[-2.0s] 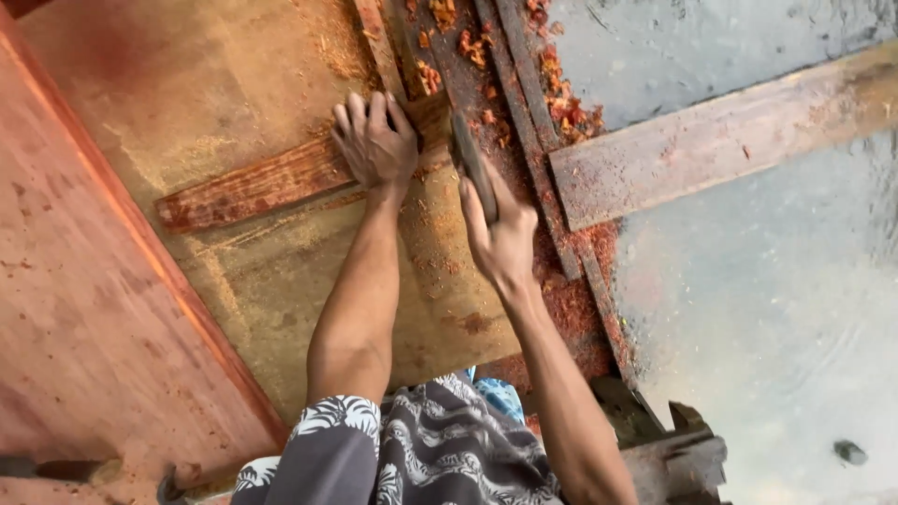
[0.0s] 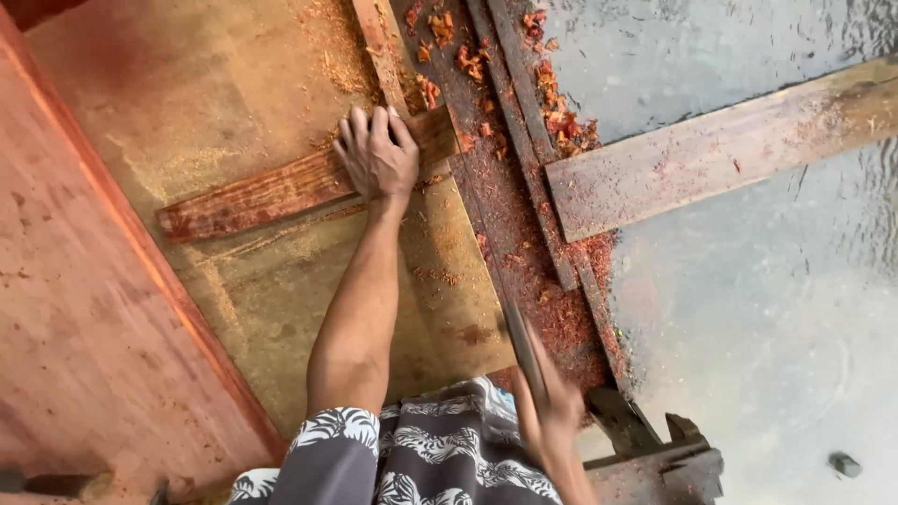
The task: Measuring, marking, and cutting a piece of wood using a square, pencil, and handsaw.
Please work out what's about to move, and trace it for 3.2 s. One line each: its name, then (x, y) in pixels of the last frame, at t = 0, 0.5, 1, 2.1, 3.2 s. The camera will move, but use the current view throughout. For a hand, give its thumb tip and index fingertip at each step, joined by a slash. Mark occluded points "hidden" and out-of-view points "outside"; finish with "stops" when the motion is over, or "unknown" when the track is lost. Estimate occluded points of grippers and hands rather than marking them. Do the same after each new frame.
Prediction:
handsaw: (488, 252) (450, 114) (438, 98) (477, 220) (445, 104)
right hand: (517, 358)/(534, 318) (478, 240)/(494, 204) (466, 211)/(473, 178) (522, 322)/(525, 292) (464, 203)/(473, 168)

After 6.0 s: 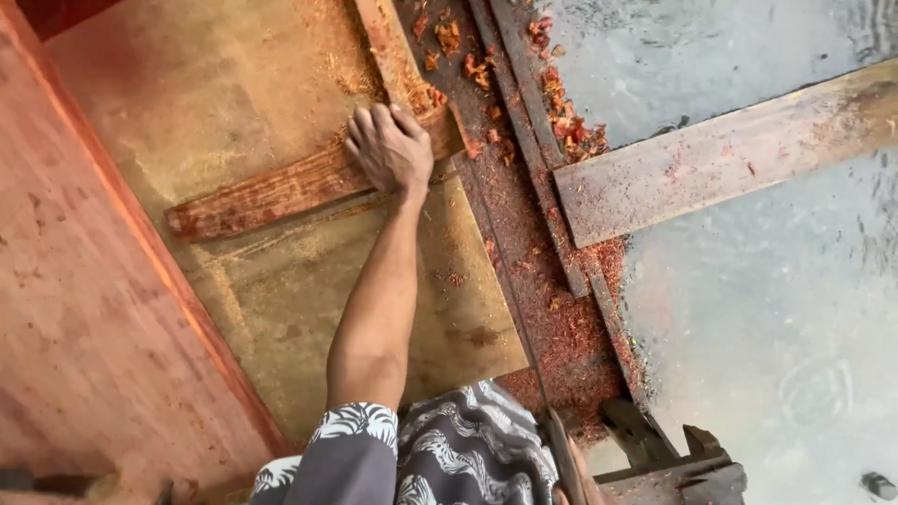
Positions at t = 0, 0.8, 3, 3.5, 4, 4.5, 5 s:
handsaw: (516, 316) (469, 156) (513, 304) (497, 255) (467, 134) (443, 70) (456, 107)
right hand: (556, 465)/(566, 424) (518, 269)/(528, 240) (552, 446)/(562, 402) (523, 363)/(536, 327) (489, 261)/(497, 232) (458, 159)/(464, 134) (495, 232)/(497, 202)

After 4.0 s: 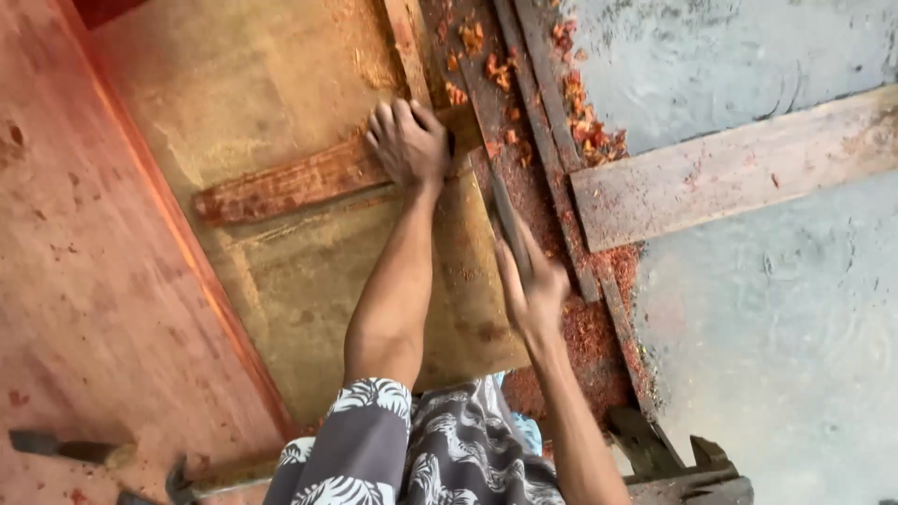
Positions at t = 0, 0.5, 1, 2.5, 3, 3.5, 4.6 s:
reddish-brown wooden plank piece: (337, 171) (337, 191) (333, 169) (334, 175) (331, 176) (330, 185) (327, 178)
handsaw: (484, 140) (464, 78) (475, 115) (500, 249) (474, 131) (460, 83) (452, 74)
right hand: (500, 264)/(509, 237) (475, 164)/(482, 140) (507, 237)/(510, 208) (555, 367)/(553, 328) (491, 232)/(505, 197) (470, 186)/(479, 160) (474, 179)/(483, 152)

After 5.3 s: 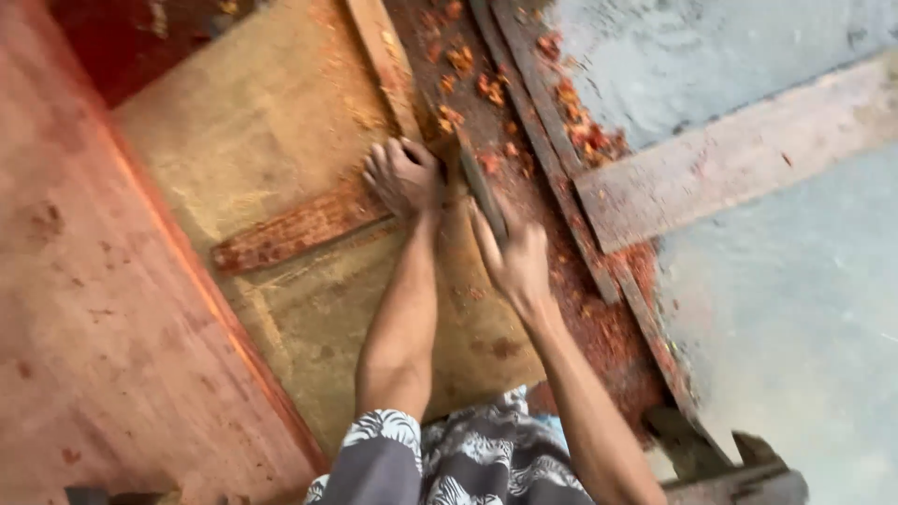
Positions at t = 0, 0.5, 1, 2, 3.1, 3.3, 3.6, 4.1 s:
reddish-brown wooden plank piece: (334, 215) (348, 211) (353, 200) (356, 195) (341, 193) (324, 206) (116, 453) outside
handsaw: (455, 126) (457, 126) (471, 149) (535, 330) (591, 272) (636, 273) (569, 267) (440, 251)
left hand: (409, 147)/(412, 158) (410, 145)/(411, 158) (406, 141)/(409, 153) (409, 137)/(405, 149) (440, 179)/(397, 131) (406, 203)/(374, 146) (154, 383)/(9, 416) (378, 456)/(282, 432)
right hand: (484, 225)/(493, 217) (480, 219)/(489, 191) (510, 287)/(517, 251) (574, 483)/(597, 436) (600, 334)/(622, 319) (641, 380)/(639, 386) (592, 399)/(593, 372) (505, 378)/(497, 352)

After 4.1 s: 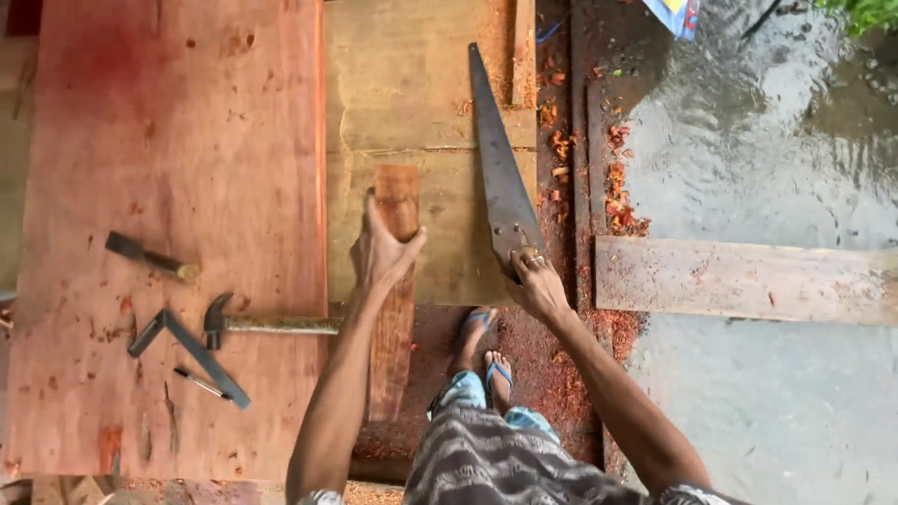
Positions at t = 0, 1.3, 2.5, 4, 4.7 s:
reddish-brown wooden plank piece: (393, 288) (313, 427) (146, 412) outside outside
left hand: (424, 233)/(370, 193) (266, 486)/(337, 479) (90, 457)/(113, 425) outside outside
right hand: (506, 282)/(510, 256) (426, 188)/(434, 197) (146, 447)/(147, 429) (92, 466)/(111, 456) (91, 456)/(106, 451)

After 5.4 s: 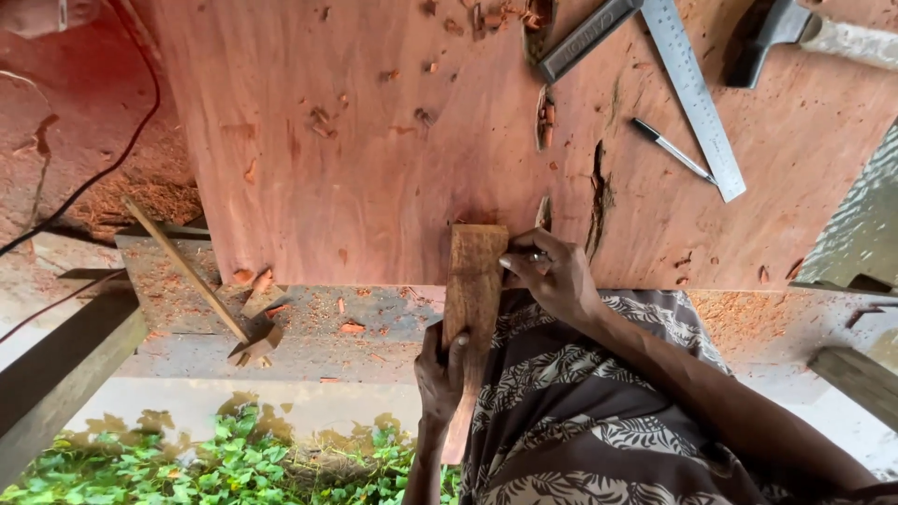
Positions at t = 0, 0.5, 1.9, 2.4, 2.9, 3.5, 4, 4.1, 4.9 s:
reddish-brown wooden plank piece: (470, 334) (471, 332) (406, 354) (357, 195) (349, 170) stops
metal try square: (681, 63) (681, 63) (675, 65) (682, 171) (722, 274) (602, 255) (601, 247) stops
black-capped pen: (673, 151) (673, 151) hidden (620, 111) (766, 386) (688, 287) (689, 274) stops
left hand: (462, 342)/(456, 333) (463, 343)/(451, 330) (395, 367)/(363, 338) (349, 203)/(318, 174) (426, 279)/(448, 273) (474, 261)/(490, 265) (471, 254)/(490, 261) stops
right hand: (504, 263)/(507, 258) (506, 255)/(516, 220) (642, 82)/(683, 125) (602, 143)/(624, 189) (827, 358)/(805, 359) (669, 275)/(656, 289) (665, 264)/(657, 278) (665, 263)/(656, 277) (663, 262)/(649, 277)

